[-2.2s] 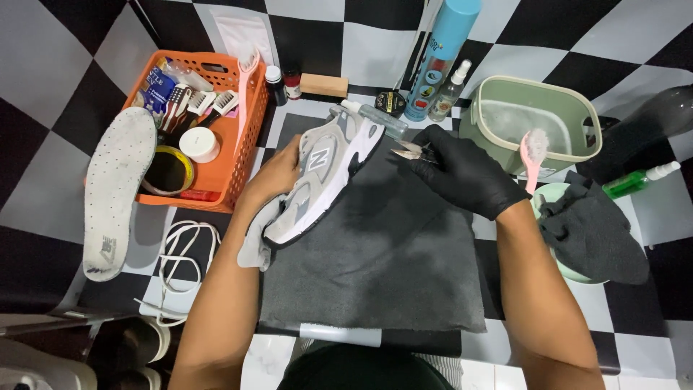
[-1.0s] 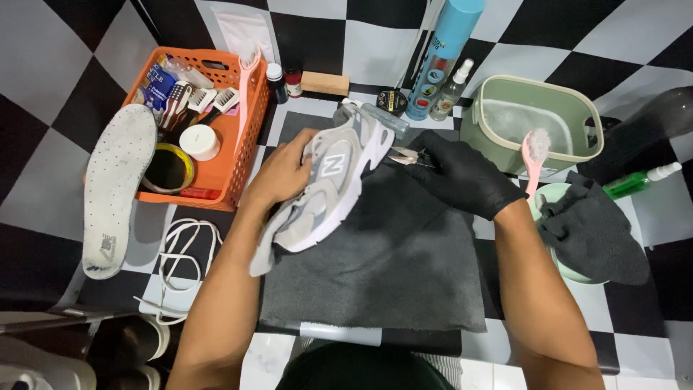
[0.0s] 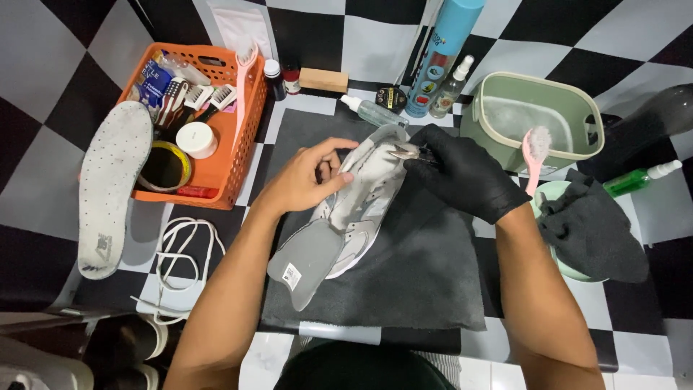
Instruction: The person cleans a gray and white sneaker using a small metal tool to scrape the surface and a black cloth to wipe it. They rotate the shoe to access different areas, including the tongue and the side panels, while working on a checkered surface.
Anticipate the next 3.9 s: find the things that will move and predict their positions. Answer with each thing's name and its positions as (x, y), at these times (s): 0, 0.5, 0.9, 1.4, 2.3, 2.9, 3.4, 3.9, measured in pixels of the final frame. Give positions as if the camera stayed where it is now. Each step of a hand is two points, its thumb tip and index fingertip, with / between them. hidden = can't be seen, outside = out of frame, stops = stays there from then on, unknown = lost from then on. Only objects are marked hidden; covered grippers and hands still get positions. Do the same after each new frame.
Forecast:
small metal thread snips: (409, 153) (363, 217) (318, 273) (395, 231) (396, 205) (393, 203) (412, 170) (414, 167)
left hand: (345, 177)/(357, 146) (343, 170)/(352, 151) (346, 173)/(352, 152) (343, 171)/(350, 150) (334, 183)/(344, 159) (327, 178)/(342, 159) (331, 177)/(344, 159) (333, 175)/(346, 159)
right hand: (409, 164)/(411, 146) (354, 222)/(352, 204) (330, 273)/(311, 256) (399, 244)/(398, 224) (400, 212)/(396, 195) (398, 210)/(395, 195) (425, 184)/(413, 165) (423, 181)/(415, 166)

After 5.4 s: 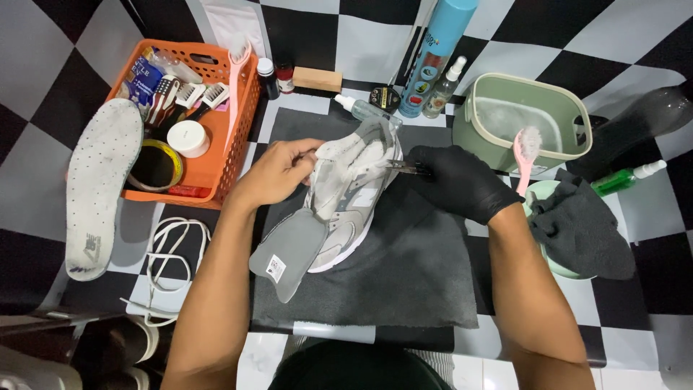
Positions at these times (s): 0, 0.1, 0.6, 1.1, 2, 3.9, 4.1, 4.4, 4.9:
gray and white sneaker: (338, 203) (338, 203) (336, 198) (339, 203) (338, 212) (365, 202) stops
small metal thread snips: (402, 167) (402, 167) (401, 168) (391, 170) (354, 170) (438, 135) (434, 137) (430, 139) (423, 148)
left hand: (312, 157)/(333, 149) (311, 157)/(332, 150) (304, 154)/(325, 151) (311, 159)/(330, 150) (328, 162)/(334, 162) (180, 303)/(182, 293) unknown
right hand: (412, 178)/(407, 167) (411, 176)/(406, 165) (409, 179)/(404, 169) (400, 185)/(394, 172) (356, 178)/(355, 162) (436, 145)/(439, 127) (435, 147)/(436, 128) (433, 150)/(432, 128) (422, 160)/(422, 144)

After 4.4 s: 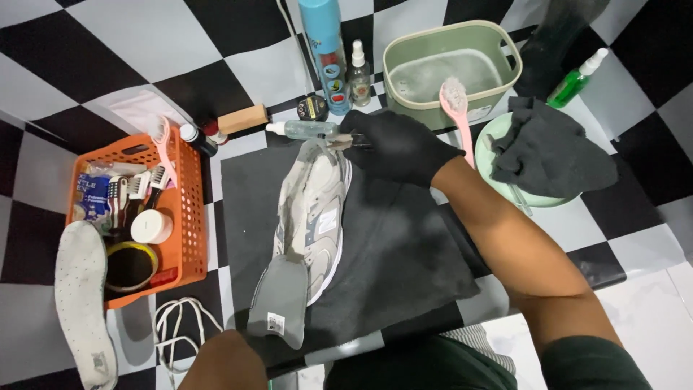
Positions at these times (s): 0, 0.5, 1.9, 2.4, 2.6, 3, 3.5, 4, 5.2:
small metal thread snips: (343, 141) (340, 153) (324, 191) (316, 181) (318, 177) (332, 178) (334, 181) (335, 177) (349, 161)
right hand: (350, 151)/(342, 130) (342, 167)/(340, 149) (333, 197)/(346, 192) (326, 192)/(348, 190) (323, 189)/(343, 181) (343, 184)/(339, 171) (341, 187)/(353, 181) (347, 188)/(357, 183) (358, 159)/(372, 163)

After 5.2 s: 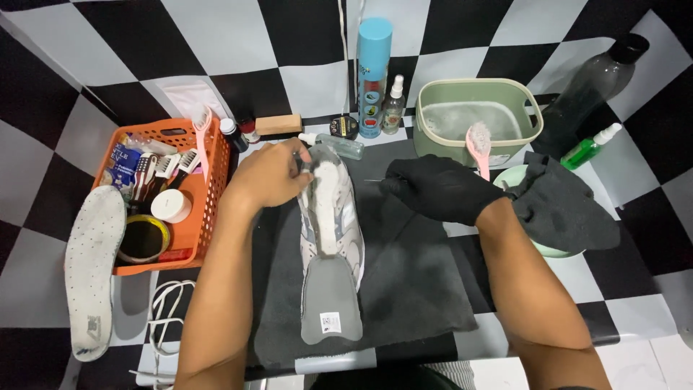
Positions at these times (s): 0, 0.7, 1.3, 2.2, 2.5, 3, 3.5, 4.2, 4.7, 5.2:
gray and white sneaker: (330, 236) (330, 254) stops
small metal thread snips: (381, 182) (358, 156) (356, 153) (368, 159) (366, 184) (362, 181) (355, 177) (370, 155) stops
left hand: (305, 180)/(305, 166) (354, 175)/(353, 166) (353, 154)/(357, 161) (317, 151)/(329, 144) (354, 190)/(352, 177) (344, 179)/(346, 177) (335, 178)/(340, 172) (331, 169)/(335, 174) stops
right hand: (390, 182)/(401, 188) (369, 180)/(370, 160) (369, 180)/(364, 159) (377, 178)/(378, 176) (366, 193)/(370, 192) (367, 199)/(367, 199) (364, 196)/(363, 184) (372, 188)/(375, 172) (375, 188)/(376, 176) (370, 187)/(369, 175)

